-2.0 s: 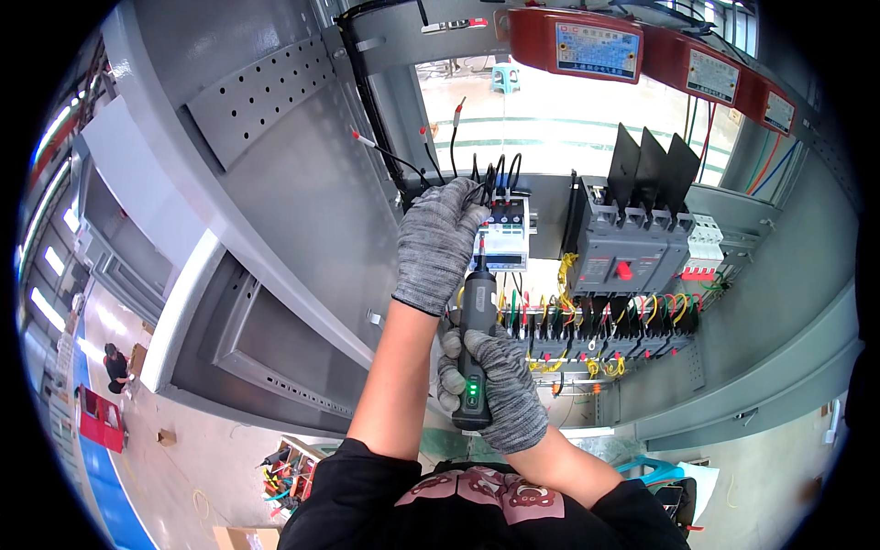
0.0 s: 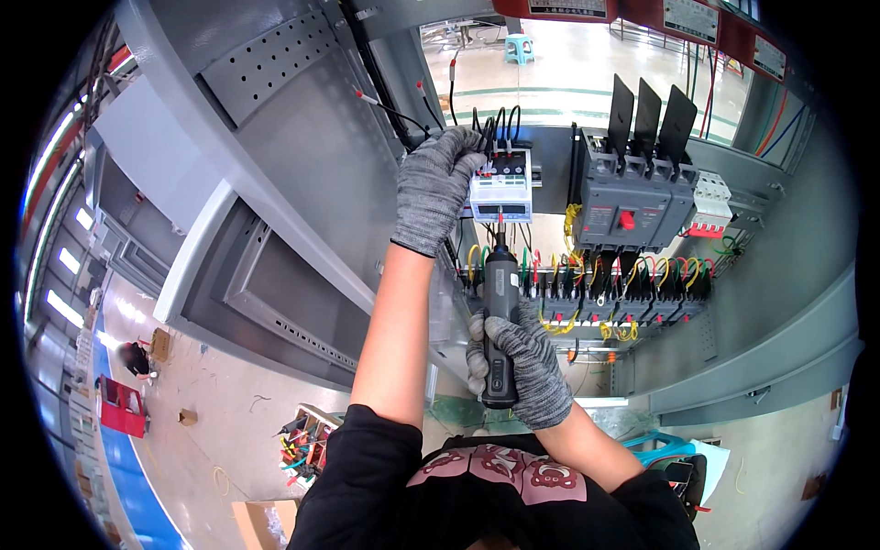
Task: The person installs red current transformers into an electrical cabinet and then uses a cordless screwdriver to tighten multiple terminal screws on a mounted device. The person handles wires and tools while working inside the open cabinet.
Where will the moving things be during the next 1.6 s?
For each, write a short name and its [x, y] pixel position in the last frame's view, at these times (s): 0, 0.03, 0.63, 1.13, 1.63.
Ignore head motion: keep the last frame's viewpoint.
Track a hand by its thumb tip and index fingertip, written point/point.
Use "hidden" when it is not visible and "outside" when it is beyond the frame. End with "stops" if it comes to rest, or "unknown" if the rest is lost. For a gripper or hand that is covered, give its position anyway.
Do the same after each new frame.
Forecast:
black cordless screwdriver: [499, 323] [499, 323] [499, 315] [498, 350] [599, 464]
left hand: [478, 158]/[472, 142] [479, 158]/[472, 142] [479, 158]/[472, 135] [477, 156]/[475, 137] [445, 140]/[434, 123]
right hand: [488, 325]/[488, 308] [488, 325]/[487, 308] [488, 313]/[487, 296] [488, 346]/[480, 325] [589, 463]/[601, 456]

